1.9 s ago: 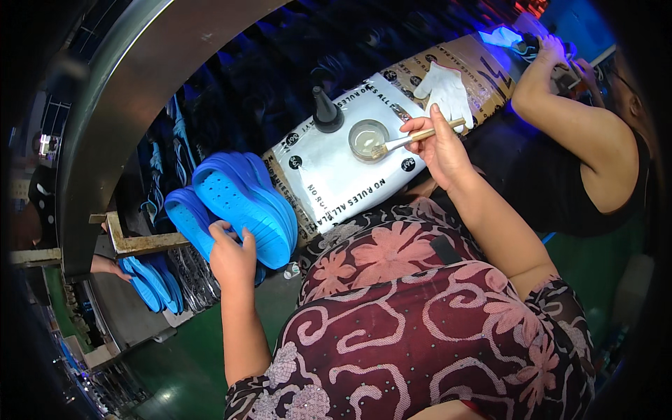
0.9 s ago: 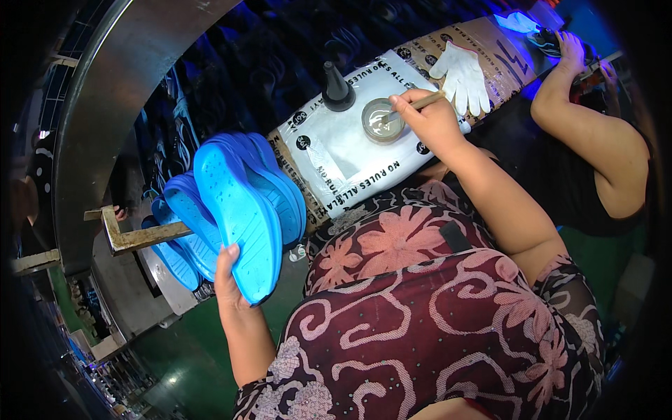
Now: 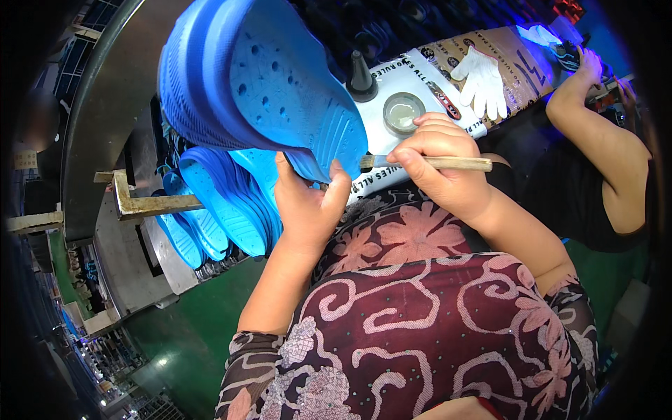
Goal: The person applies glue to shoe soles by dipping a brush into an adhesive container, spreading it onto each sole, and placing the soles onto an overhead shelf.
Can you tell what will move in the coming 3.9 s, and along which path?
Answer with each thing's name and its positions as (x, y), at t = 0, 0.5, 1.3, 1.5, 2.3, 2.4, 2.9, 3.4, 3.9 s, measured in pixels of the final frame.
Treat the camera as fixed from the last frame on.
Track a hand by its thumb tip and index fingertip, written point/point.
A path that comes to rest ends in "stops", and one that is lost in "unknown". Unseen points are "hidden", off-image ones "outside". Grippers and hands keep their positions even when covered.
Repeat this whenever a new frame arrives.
wooden-handled glue brush: (425, 162) (424, 162) (423, 182) (446, 177) (497, 153) (507, 159) (522, 157) (470, 150) (469, 147)
blue shoe sole: (286, 100) (284, 106) (251, 150) (278, 172) (379, 70) (523, 87) hidden hidden hidden
blue shoe sole: (226, 205) (226, 205) (226, 205) (226, 205) (226, 205) (226, 205) (226, 205) (226, 205) (209, 215)
left hand: (335, 164)/(294, 132) (340, 168)/(308, 140) (343, 176)/(337, 159) (337, 184)/(328, 162) (343, 197)/(326, 109) (433, 213)/(433, 124) unknown
right hand: (400, 155)/(402, 159) (398, 153)/(404, 157) (393, 177)/(406, 177) (398, 173)/(411, 175) (475, 133)/(472, 148) (482, 139)/(480, 154) (516, 139)/(509, 150) (460, 135)/(450, 148) (463, 123)/(454, 142)

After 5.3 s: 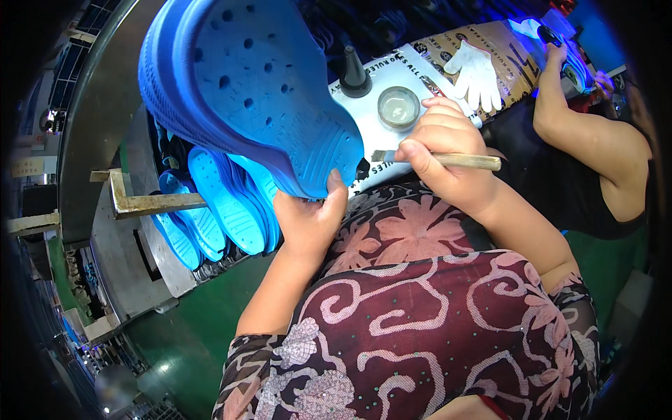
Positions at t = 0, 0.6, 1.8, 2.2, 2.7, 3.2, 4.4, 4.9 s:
wooden-handled glue brush: (436, 159) (423, 179) (517, 156) (519, 153) (479, 146) (469, 141) (455, 114) (427, 151)
blue shoe sole: (275, 110) (253, 127) hidden hidden hidden hidden hidden hidden
blue shoe sole: (260, 181) (260, 181) (260, 181) (260, 181) (260, 181) (265, 166) (263, 105) (274, 95)
left hand: (335, 173)/(330, 166) (340, 169)/(331, 156) outside outside (262, 198)/(249, 189) (264, 189)/(250, 186) (319, 161)/(292, 141) (337, 159)/(307, 133)
right hand: (400, 153)/(407, 155) (392, 174)/(404, 177) (498, 135)/(489, 149) (512, 134)/(503, 147) (461, 132)/(452, 147) (459, 120)/(448, 137) (447, 93)/(431, 114) (393, 142)/(403, 150)

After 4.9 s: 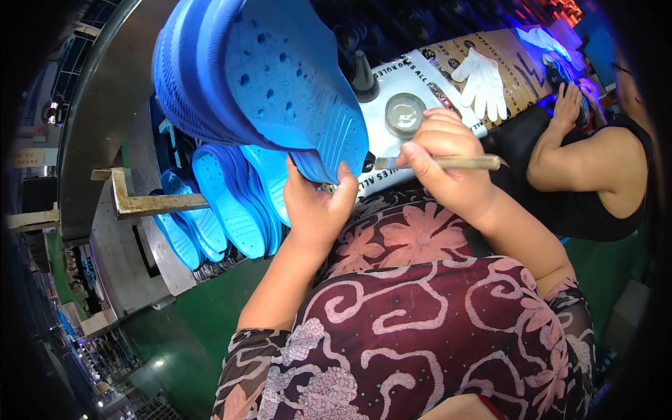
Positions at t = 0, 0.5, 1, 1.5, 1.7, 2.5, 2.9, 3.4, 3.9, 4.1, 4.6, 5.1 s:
wooden-handled glue brush: (436, 163) (441, 158) (435, 170) (434, 171) (456, 166) (513, 153) (503, 150) (456, 148) (452, 153) (469, 141) (429, 94) hidden
blue shoe sole: (284, 100) (284, 102) (263, 126) (256, 180) (348, 194) hidden hidden hidden hidden hidden hidden hidden
left hand: (344, 167)/(315, 139) (346, 173)/(318, 146) (350, 174)/(337, 152) (338, 178)/(325, 162) (348, 173)/(324, 147) unknown
right hand: (403, 153)/(411, 161) (406, 150)/(414, 154) (400, 165)/(411, 167) (385, 167)/(400, 171) (410, 157)/(424, 165) (506, 134)/(495, 148) (493, 133)/(484, 147) (442, 132)/(434, 148) (439, 137)/(429, 154) (470, 132)/(442, 126) (490, 220)/(524, 106) unknown

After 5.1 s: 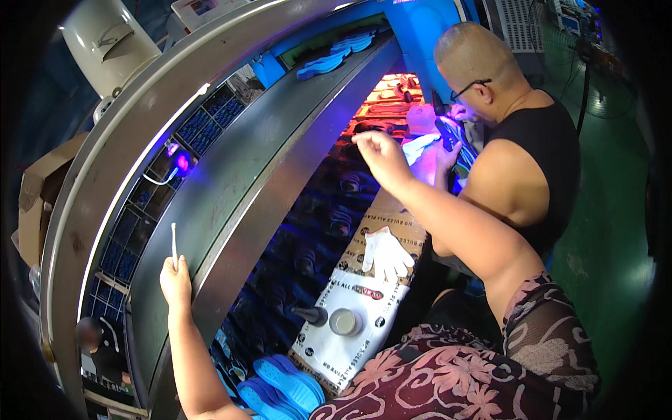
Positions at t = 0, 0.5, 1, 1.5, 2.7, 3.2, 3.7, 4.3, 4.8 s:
wooden-handled glue brush: (174, 255) (187, 263) (180, 259) (177, 253) (158, 250) (322, 351) (361, 311) (349, 328) (330, 355)
blue shoe sole: (320, 67) (320, 67) (320, 67) (338, 62) (312, 57) hidden hidden hidden hidden
blue shoe sole: (262, 401) (262, 401) (262, 401) (262, 401) (262, 401) (262, 401) (262, 401) (266, 393) (252, 361)
left hand: (180, 255)/(179, 266) (190, 270)/(186, 278) (186, 273)/(178, 252) (183, 271)/(177, 257) (167, 260)/(169, 260) (328, 366)/(335, 367) outside (284, 406)/(279, 397) (299, 380)/(275, 373)
right hand: (361, 141)/(358, 140) (363, 56)/(360, 55) (351, 61)/(354, 48) (346, 59)/(350, 57) (257, 267)/(267, 252) (334, 357)/(316, 353) (366, 288)/(356, 308) (343, 314)/(343, 326) (318, 358)/(324, 358)

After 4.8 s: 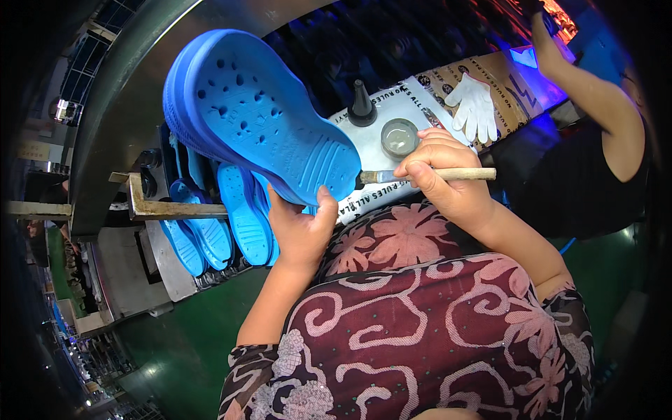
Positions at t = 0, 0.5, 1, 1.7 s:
wooden-handled glue brush: (427, 174) (416, 156) (419, 176) (420, 183)
blue shoe sole: (271, 126) (268, 126) (263, 133) (286, 126)
left hand: (325, 189)/(289, 161) (326, 185)/(289, 161) (321, 187)/(285, 163) (339, 190)/(307, 167)
right hand: (408, 169)/(407, 174) (411, 153)/(401, 150) (417, 185)/(407, 181) (401, 182)/(401, 181)

